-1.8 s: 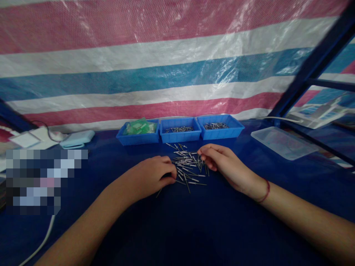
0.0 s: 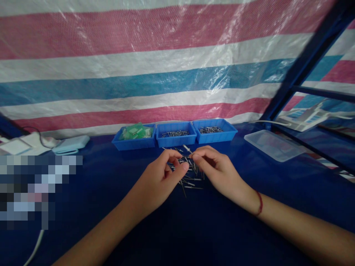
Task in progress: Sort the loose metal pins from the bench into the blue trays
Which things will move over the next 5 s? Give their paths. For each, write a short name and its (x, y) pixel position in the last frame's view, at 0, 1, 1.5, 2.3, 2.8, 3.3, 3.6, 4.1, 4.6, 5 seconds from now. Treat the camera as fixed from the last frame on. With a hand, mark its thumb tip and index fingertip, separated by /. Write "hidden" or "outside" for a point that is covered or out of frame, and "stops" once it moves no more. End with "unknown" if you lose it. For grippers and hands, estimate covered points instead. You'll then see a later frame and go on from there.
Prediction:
thin silver metal pin: (187, 150) (182, 161) (189, 163) (189, 162) (185, 162) hidden hidden hidden hidden hidden
left hand: (187, 165)/(184, 161) (185, 165)/(185, 166) (188, 166)/(189, 166) (191, 167)/(192, 167) (187, 165)/(184, 162) (187, 174)/(193, 169) (179, 184)/(186, 186) (181, 169)/(184, 170) (187, 170)/(189, 169) (189, 171)/(189, 171)
right hand: (195, 155)/(191, 159) (181, 184)/(181, 178) (190, 166)/(189, 166) (192, 165)/(190, 166) (190, 166)/(187, 167) (216, 130)/(209, 138) (205, 141)/(200, 148) (192, 163)/(189, 163) (190, 165)/(187, 166) (190, 166)/(190, 166)

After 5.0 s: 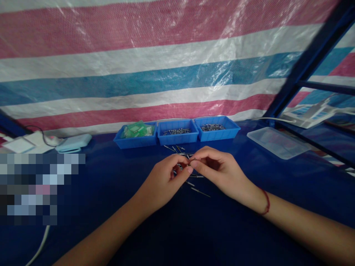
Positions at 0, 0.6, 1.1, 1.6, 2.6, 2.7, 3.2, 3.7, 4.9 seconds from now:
thin silver metal pin: hidden hidden hidden (185, 176) (189, 162) (189, 162) (188, 163) (187, 156) hidden
left hand: (191, 169)/(191, 169) (187, 162)/(184, 161) (187, 167)/(188, 168) (184, 182)/(182, 181) (188, 164)/(188, 161) (188, 164)/(188, 161) (186, 161)/(187, 161) (182, 157)/(184, 155) (169, 170)/(170, 176)
right hand: (192, 163)/(192, 164) (193, 163)/(190, 162) (220, 126)/(215, 135) (197, 153)/(196, 162) (190, 164)/(186, 168) (190, 165)/(186, 170) (189, 168)/(186, 175) (191, 162)/(189, 161) (200, 152)/(198, 147)

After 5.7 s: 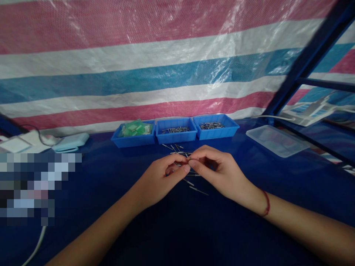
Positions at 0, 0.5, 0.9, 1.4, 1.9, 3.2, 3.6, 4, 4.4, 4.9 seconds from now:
thin silver metal pin: (187, 162) (188, 163) (184, 160) (210, 124) hidden hidden hidden hidden hidden hidden
thin silver metal pin: (197, 191) (197, 191) (197, 191) (197, 191) (198, 185) (189, 159) (184, 159) (180, 159) hidden hidden
left hand: (190, 167)/(192, 167) (191, 170)/(192, 171) (186, 164)/(184, 162) (192, 171)/(190, 166) (193, 183)/(193, 186) (190, 163)/(193, 166) (187, 162)/(186, 160) (184, 160)/(181, 156) (188, 166)/(189, 159) (183, 177)/(185, 180)
right hand: (191, 164)/(188, 164) (191, 165)/(191, 166) (191, 162)/(188, 161) (211, 131)/(210, 137) (201, 144)/(201, 149) (192, 161)/(190, 161) (192, 160)/(189, 159) (188, 164)/(184, 169) (217, 124)/(210, 138) (196, 148)/(196, 161)

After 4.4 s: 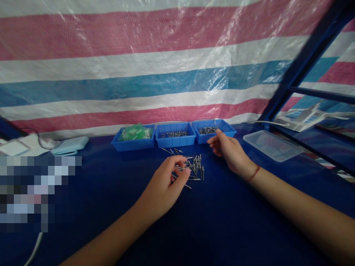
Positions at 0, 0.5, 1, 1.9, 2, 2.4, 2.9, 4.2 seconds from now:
left hand: (187, 170)/(189, 163) (183, 181)/(185, 184) (182, 177)/(185, 173) (187, 170)/(193, 171) (188, 170)/(193, 171) (189, 171)/(191, 171) (185, 168)/(186, 168) (185, 175)/(187, 176)
right hand: (216, 129)/(209, 143) (195, 152)/(196, 165) (191, 161)/(199, 174) (190, 166)/(188, 165) (189, 166)/(187, 164) (189, 166)/(186, 167) (189, 165)/(188, 165) (194, 157)/(191, 163)

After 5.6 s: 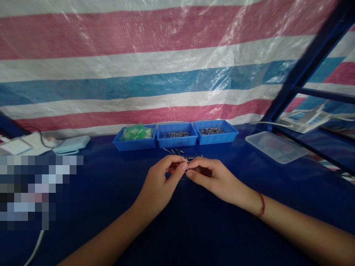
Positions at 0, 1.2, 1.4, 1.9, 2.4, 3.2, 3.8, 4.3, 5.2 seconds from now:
thin silver metal pin: (187, 166) (193, 146) hidden hidden hidden hidden hidden hidden hidden
thin silver metal pin: hidden hidden hidden (180, 181) (189, 164) (187, 165) (179, 163) hidden hidden
left hand: (185, 164)/(187, 163) (182, 161)/(184, 155) (184, 166)/(186, 162) (176, 178)/(176, 183) (188, 166)/(190, 170) (189, 167)/(189, 166) (184, 165)/(182, 164) (183, 163)/(186, 161) (188, 173)/(191, 172)
right hand: (188, 173)/(183, 175) (204, 146)/(201, 149) (217, 129)/(219, 127) (202, 154)/(198, 153) (191, 166)/(188, 165) (193, 163)/(191, 164) (191, 168)/(188, 176) (221, 130)/(221, 135) (194, 169)/(188, 176)

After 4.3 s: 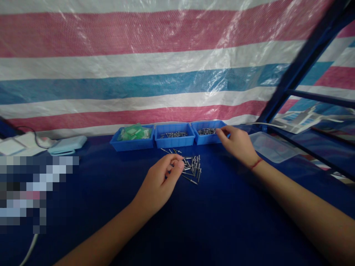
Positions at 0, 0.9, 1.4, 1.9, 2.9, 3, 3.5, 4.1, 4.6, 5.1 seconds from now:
thin silver metal pin: hidden (187, 167) (185, 166) (185, 165) (188, 162) (192, 149) hidden hidden hidden hidden
thin silver metal pin: hidden hidden (191, 187) (191, 187) (191, 187) (191, 187) (194, 183) (186, 161) (186, 162) (183, 164)
left hand: (181, 162)/(184, 161) (186, 172)/(189, 172) (183, 164)/(183, 162) (182, 164)/(184, 162) (182, 164)/(183, 156) (182, 165)/(177, 149) (193, 186)/(193, 185) (186, 165)/(189, 166) (187, 167)/(190, 167) (183, 168)/(185, 165)
right hand: (218, 130)/(218, 135) (191, 168)/(186, 175) (187, 170)/(185, 179) (187, 171)/(183, 175) (194, 164)/(193, 167) (201, 153)/(198, 154) (213, 134)/(211, 131) (188, 165)/(185, 163) stops

